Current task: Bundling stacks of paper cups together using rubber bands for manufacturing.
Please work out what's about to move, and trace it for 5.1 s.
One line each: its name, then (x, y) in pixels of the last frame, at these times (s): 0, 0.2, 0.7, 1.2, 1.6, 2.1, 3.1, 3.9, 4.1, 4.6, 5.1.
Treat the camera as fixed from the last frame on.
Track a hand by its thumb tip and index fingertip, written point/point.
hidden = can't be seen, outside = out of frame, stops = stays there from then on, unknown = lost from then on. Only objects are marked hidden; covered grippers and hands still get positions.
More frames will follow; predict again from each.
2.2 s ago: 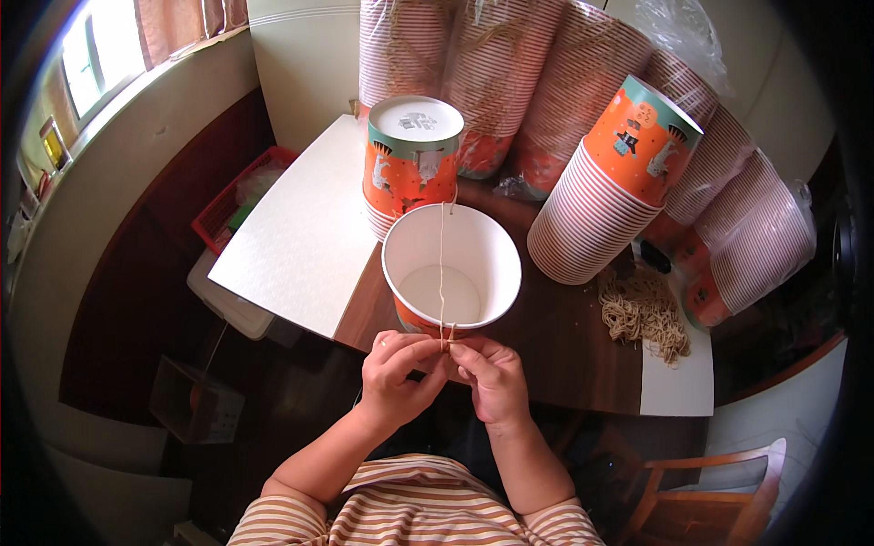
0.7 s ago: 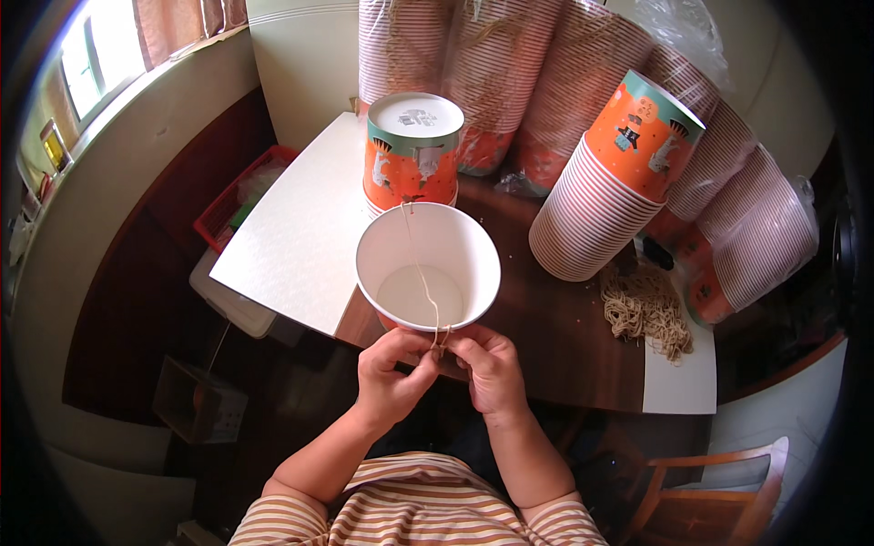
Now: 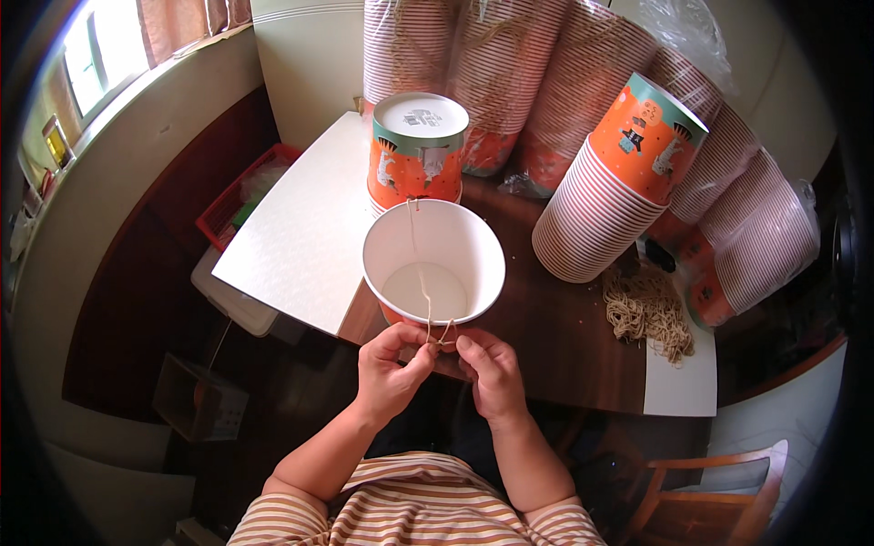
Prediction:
orange paper bucket with teal band: (433, 268) (433, 267) (434, 266) (433, 268) (445, 270) (426, 266) (441, 270) (434, 259) (434, 257) (436, 262) (462, 318)
tan string: (425, 287) (425, 287) (425, 285) (419, 287) (428, 288) (396, 294) (393, 293) (394, 285) (388, 281) (390, 265) (432, 314)
left hand: (431, 346)/(431, 344) (432, 345)/(432, 342) (433, 345)/(432, 346) (431, 351)/(429, 351) (424, 352)/(420, 359) (414, 350)/(394, 340) (432, 359)/(433, 348) (433, 352)/(435, 345) (430, 350)/(431, 338) (375, 244)/(371, 222) (394, 278)/(391, 241)
right hand: (461, 340)/(451, 338) (458, 336)/(447, 332) (455, 328)/(459, 333) (439, 350)/(439, 342) (443, 340)/(440, 338) (450, 326)/(448, 327) (441, 337)/(439, 335) (447, 315)/(437, 318) (443, 316)/(438, 316) (503, 294)/(496, 290) (536, 332)/(534, 317)

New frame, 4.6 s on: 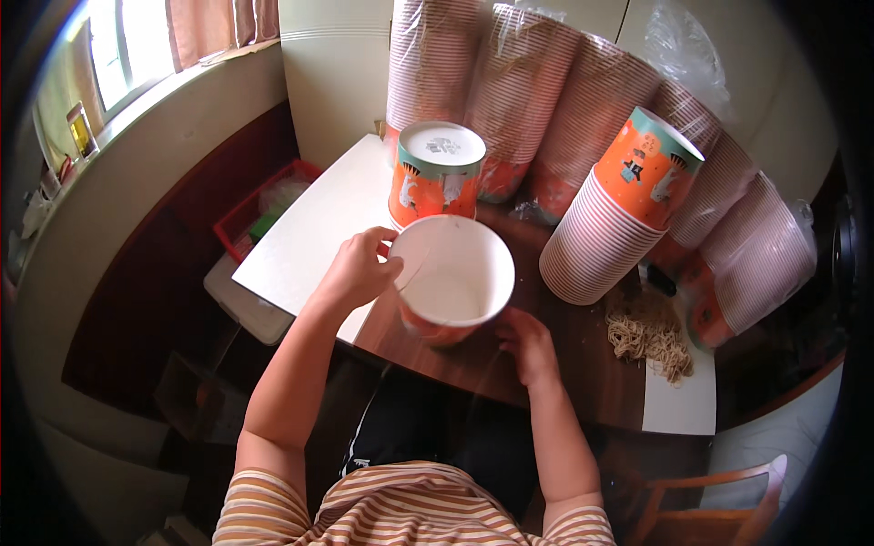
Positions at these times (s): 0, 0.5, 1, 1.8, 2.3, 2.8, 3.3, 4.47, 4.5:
orange paper bucket with teal band: (451, 280) (473, 330) (512, 296) (502, 310) (506, 312) (503, 314) (527, 312) (525, 322) (525, 321)
tan string: (408, 280) (448, 324) (480, 354) (451, 312) (458, 320) (467, 332) (470, 307) (477, 328) (476, 329)
left hand: (397, 260)/(393, 240) (415, 291)/(415, 256) (466, 383)/(472, 375) (458, 314)/(462, 315) (464, 322)/(467, 321) (477, 334)/(478, 329) (462, 276)/(479, 265) (473, 324)/(493, 305) (470, 322)/(490, 301)
right hand: (512, 313)/(505, 310) (541, 348)/(540, 334) (542, 359)/(552, 362) (516, 373)/(533, 372) (520, 376)/(537, 377) (524, 375)/(539, 373) (552, 357)/(535, 341) (543, 353)/(527, 337) (543, 352)/(527, 336)

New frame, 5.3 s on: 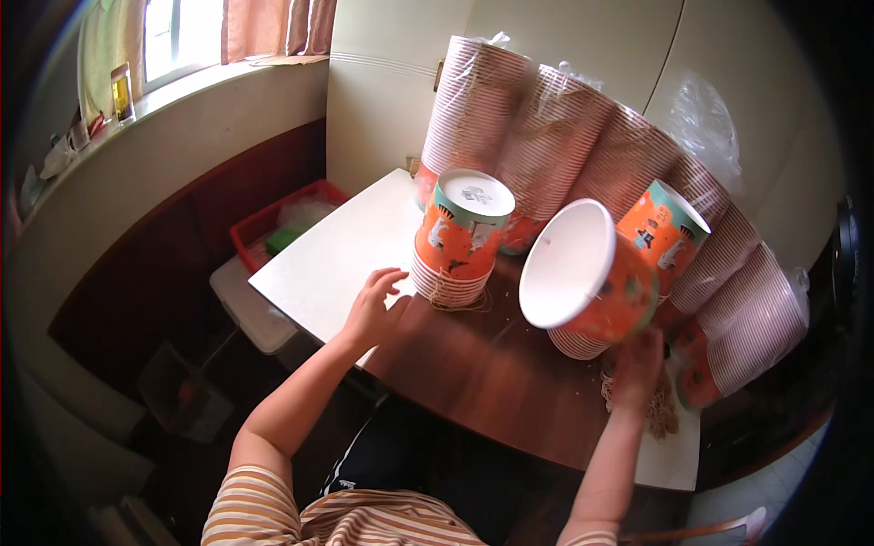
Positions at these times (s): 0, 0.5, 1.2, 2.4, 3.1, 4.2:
orange paper bucket with teal band: (587, 273) (488, 188) (467, 208) (464, 220) stops
left hand: (406, 299)/(406, 273) (424, 291)/(411, 262) unknown
right hand: (628, 333)/(638, 323) (546, 194)/(543, 179) (494, 203)/(495, 191) (487, 212)/(488, 199) (485, 275)/(490, 270) (495, 293)/(497, 283)

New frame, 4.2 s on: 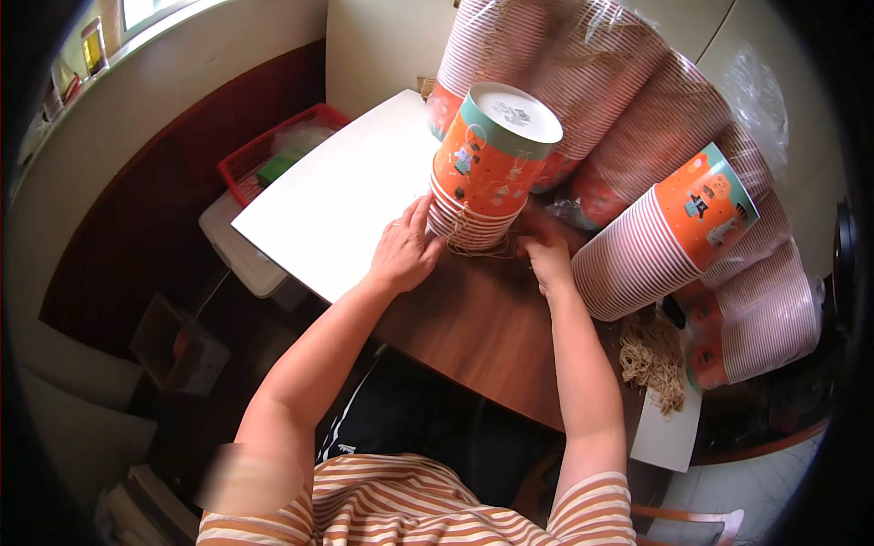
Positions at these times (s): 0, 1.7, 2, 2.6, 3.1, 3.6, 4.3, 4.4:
orange paper bucket with teal band: (705, 206) (705, 206) (705, 206) (705, 206) (698, 205) (766, 149) (552, 293) (550, 298)
left hand: (439, 239)/(426, 192) (426, 209)/(414, 176) (423, 207)/(414, 178) (411, 203)/(411, 187) (476, 288)/(499, 269) (475, 285)/(483, 273) (502, 272)/(500, 253) (509, 272)/(507, 239)
right hand: (517, 237)/(519, 224) (514, 242)/(520, 224) (521, 241)/(526, 225) (626, 236)/(629, 232) (723, 192)/(735, 191) (800, 158)/(805, 159) (577, 356)/(570, 343) (572, 360)/(563, 350)

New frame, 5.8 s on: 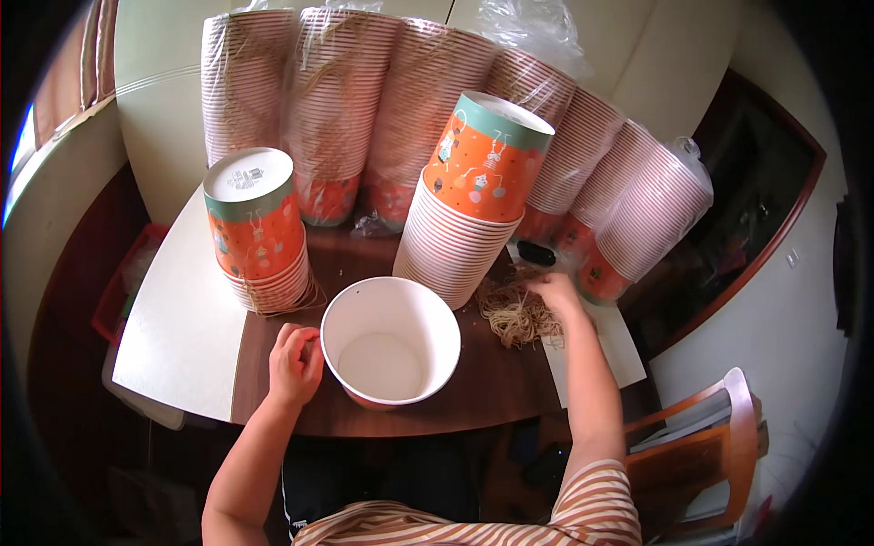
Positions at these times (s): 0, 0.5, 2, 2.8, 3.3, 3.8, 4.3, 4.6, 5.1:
tan string: (527, 291) (559, 245) (561, 304) (525, 418) (528, 422) (498, 432) (424, 453) (431, 461) (432, 469)
left hand: (317, 342)/(317, 335) (319, 344)/(318, 336) (299, 348)/(300, 343) (487, 454)/(490, 423) (494, 447)/(493, 440) (452, 455)/(450, 458) (415, 448)/(422, 459) (411, 447)/(422, 457) (420, 467)/(417, 465)
right hand: (527, 285)/(530, 286) (610, 166)/(608, 174) (590, 272)/(579, 279) (567, 359)/(546, 370) (565, 367)/(549, 383) (543, 394)/(556, 389) (428, 459)/(427, 447) (429, 452)/(428, 444) (432, 459)/(432, 451)

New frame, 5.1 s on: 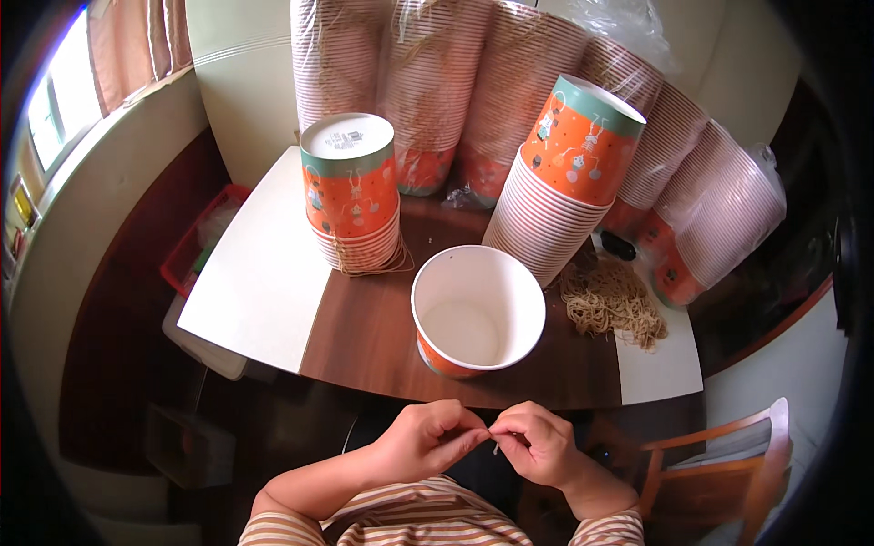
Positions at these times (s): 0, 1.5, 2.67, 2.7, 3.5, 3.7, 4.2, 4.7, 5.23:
tan string: (493, 441) (445, 295) (433, 290) (433, 289) (428, 358) (422, 376) (433, 374) (440, 376) (452, 357)
left hand: (482, 437)/(479, 435) (418, 289)/(426, 293) (423, 293)/(432, 289) (423, 292)/(431, 288) (394, 370)/(399, 374) (406, 383)/(409, 387) (420, 404)/(421, 403) (421, 405)/(426, 409) (411, 385)/(407, 375)
right hand: (495, 431)/(498, 422) (453, 293)/(453, 295) (443, 290)/(442, 290) (442, 290)/(440, 289) (445, 435)/(441, 428) (424, 421)/(419, 412) (438, 391)/(445, 387) (436, 381)/(427, 381) (479, 382)/(478, 380)

